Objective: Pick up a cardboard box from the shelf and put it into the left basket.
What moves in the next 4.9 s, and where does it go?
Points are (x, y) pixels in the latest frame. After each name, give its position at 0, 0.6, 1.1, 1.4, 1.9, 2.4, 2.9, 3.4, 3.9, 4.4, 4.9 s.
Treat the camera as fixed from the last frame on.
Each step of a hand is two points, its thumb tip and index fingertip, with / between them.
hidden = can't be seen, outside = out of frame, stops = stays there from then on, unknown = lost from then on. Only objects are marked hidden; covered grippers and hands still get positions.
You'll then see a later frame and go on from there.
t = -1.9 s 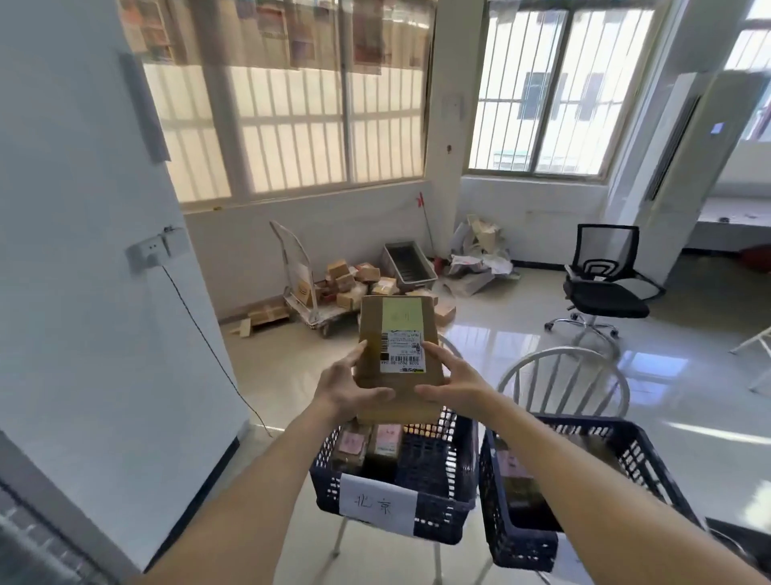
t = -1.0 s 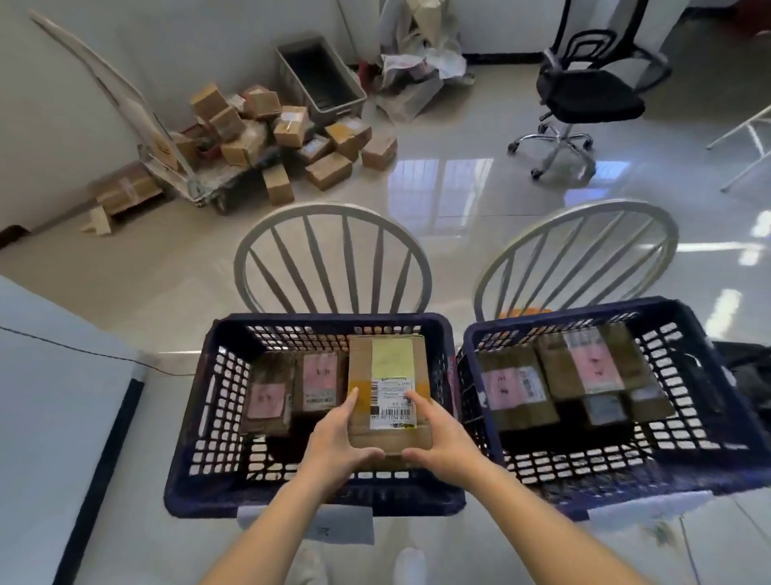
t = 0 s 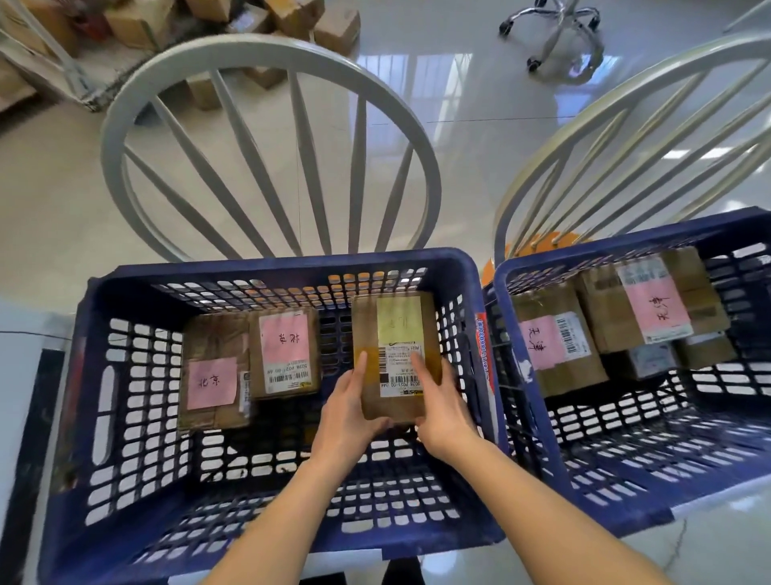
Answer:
left hand: (393, 419)/(358, 348) (394, 419)/(363, 348) (386, 376)/(369, 310) (534, 166)/outside unknown
right hand: (421, 421)/(414, 350) (431, 424)/(418, 352) (421, 403)/(430, 341) (653, 261)/(692, 140) unknown

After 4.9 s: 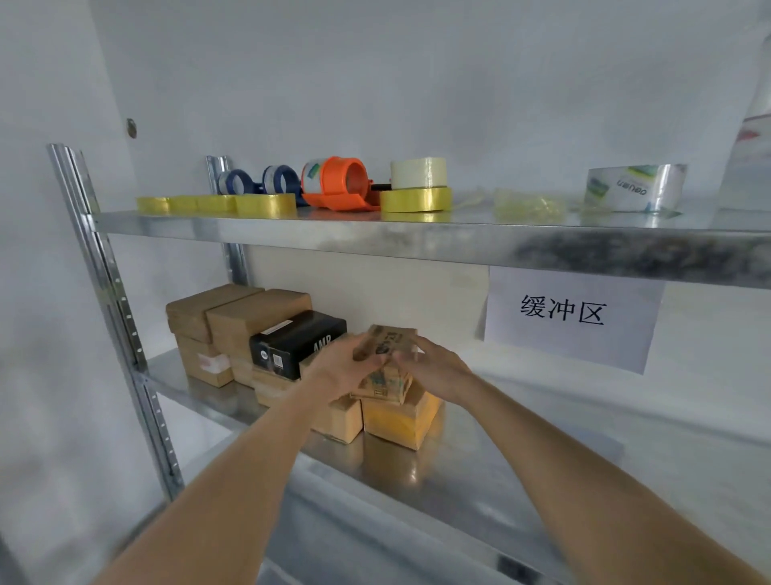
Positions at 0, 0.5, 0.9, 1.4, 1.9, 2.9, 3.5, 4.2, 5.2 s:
small printed cardboard box with pink note: (388, 359) (387, 351) (435, 353) (605, 390) outside hidden hidden hidden hidden
left hand: (385, 355)/(378, 344) (389, 366)/(383, 326) (429, 375)/(420, 319) (591, 386)/(555, 367) outside unknown
right hand: (394, 349)/(406, 334) (384, 366)/(411, 321) (442, 376)/(463, 319) (639, 396)/(666, 383) outside unknown

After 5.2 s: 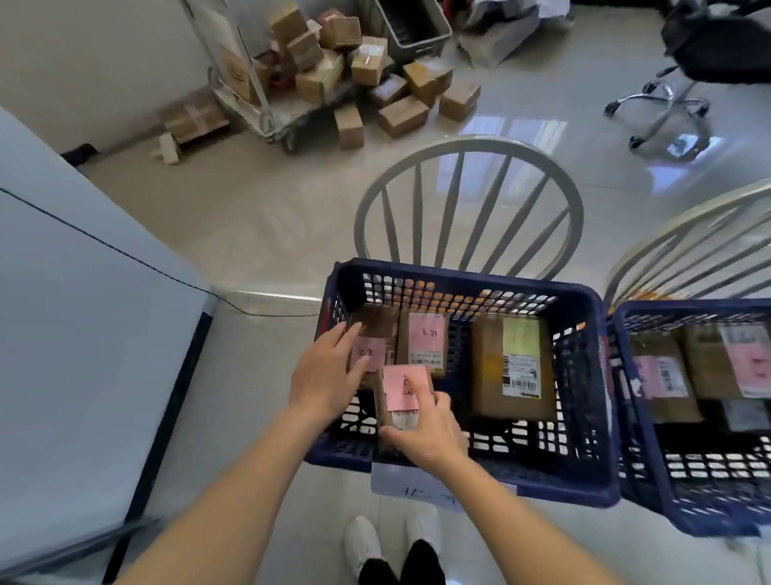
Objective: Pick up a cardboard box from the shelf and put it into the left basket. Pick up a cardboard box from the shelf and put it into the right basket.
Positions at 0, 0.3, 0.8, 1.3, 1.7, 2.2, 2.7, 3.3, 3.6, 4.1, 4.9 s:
small printed cardboard box with pink note: (404, 404) (380, 394) (352, 410) (354, 417) (354, 420) (358, 419) (356, 418) (363, 414) (363, 414) (363, 414) hidden
left hand: (367, 353)/(354, 319) (353, 345)/(346, 313) (351, 344)/(347, 314) (351, 353)/(348, 326) (353, 356)/(351, 330) (352, 359)/(351, 331) (355, 360)/(352, 332) (353, 374)/(347, 342) (346, 381)/(332, 339) (95, 573)/outside unknown
right hand: (380, 427)/(408, 375) (371, 429)/(386, 372) (373, 438)/(345, 387) (377, 440)/(342, 395) (377, 440)/(341, 397) (379, 444)/(343, 400) (375, 439)/(347, 396) (374, 432)/(357, 390) (413, 400)/(401, 357) (273, 493)/(230, 351) unknown

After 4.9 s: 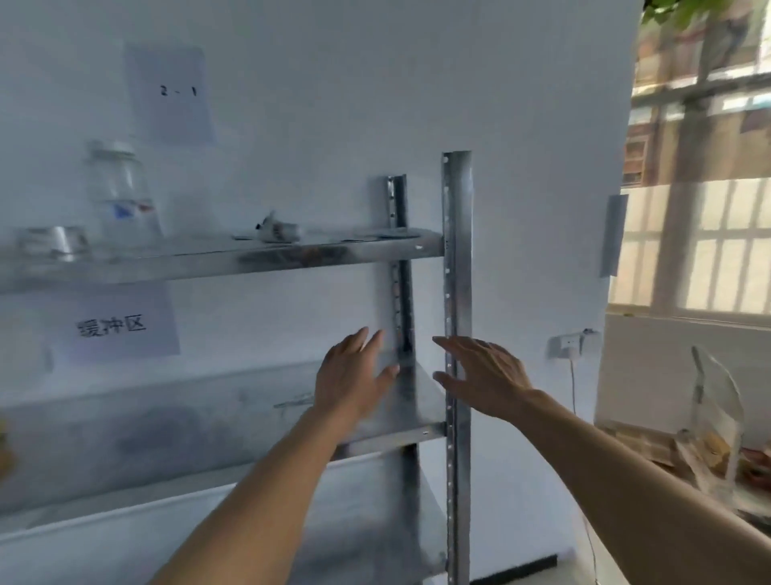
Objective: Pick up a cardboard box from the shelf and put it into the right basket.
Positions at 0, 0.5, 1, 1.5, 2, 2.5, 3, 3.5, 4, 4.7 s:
yellow-taped cardboard box with pink note: hidden outside outside outside outside outside outside outside (22, 502) hidden
left hand: (394, 359)/(378, 324) (22, 416)/(3, 375) outside outside outside outside outside outside outside/(25, 446) unknown
right hand: (434, 368)/(436, 330) (103, 405)/(125, 362) outside outside outside outside outside outside (31, 543)/(105, 465) unknown

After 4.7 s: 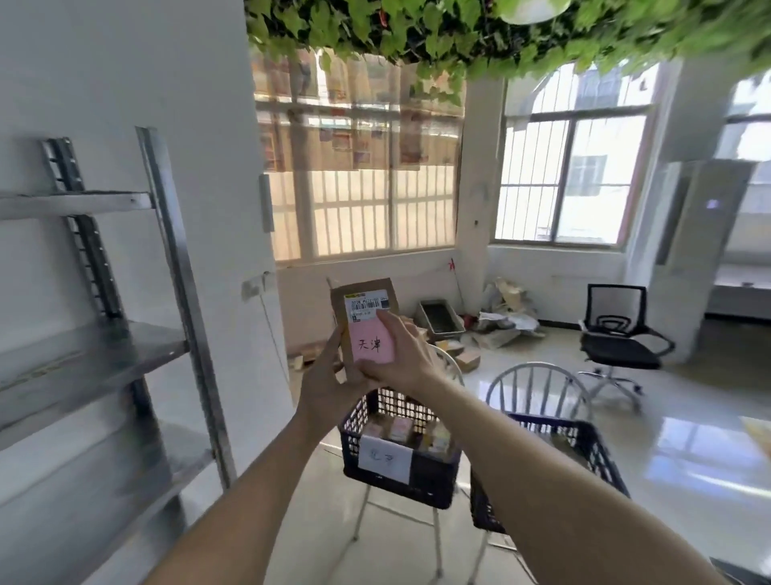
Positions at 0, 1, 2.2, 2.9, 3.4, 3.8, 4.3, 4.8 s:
yellow-taped cardboard box with pink note: (369, 332) (509, 353) (516, 352) (509, 380) (517, 433) (517, 462) (506, 478) (504, 489)
left hand: (384, 382)/(349, 323) (479, 371)/(474, 344) (510, 354)/(503, 342) (503, 386)/(495, 371) (514, 445)/(501, 419) (513, 473)/(499, 447) (500, 488)/(491, 465) (493, 493)/(488, 483)
right hand: (358, 362)/(381, 306) (487, 360)/(520, 335) (518, 370)/(523, 344) (519, 394)/(525, 376) (530, 447)/(529, 426) (531, 473)/(528, 453) (521, 491)/(516, 471) (517, 500)/(513, 484)

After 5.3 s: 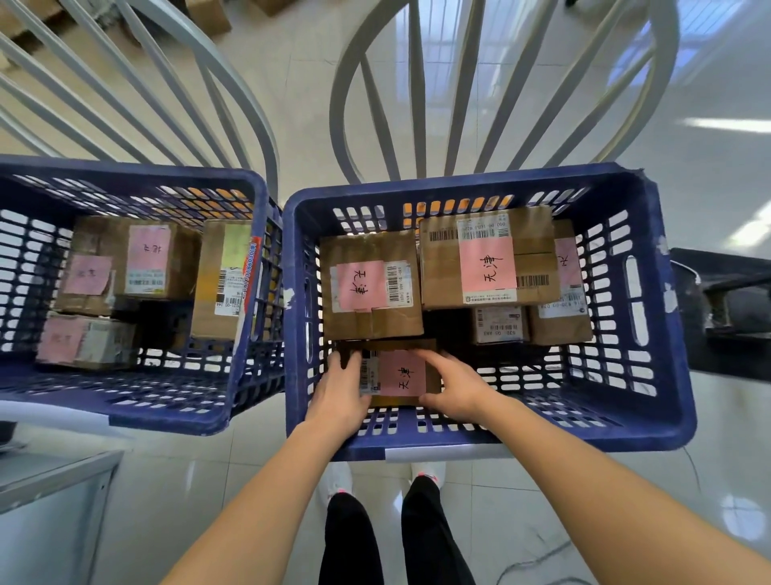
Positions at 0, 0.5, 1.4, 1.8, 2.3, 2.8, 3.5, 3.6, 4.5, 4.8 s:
yellow-taped cardboard box with pink note: (390, 372) (382, 399) hidden hidden hidden hidden hidden hidden hidden hidden
left hand: (367, 393)/(358, 352) (358, 338)/(325, 269) unknown
right hand: (420, 399)/(414, 349) (415, 346)/(419, 271) unknown

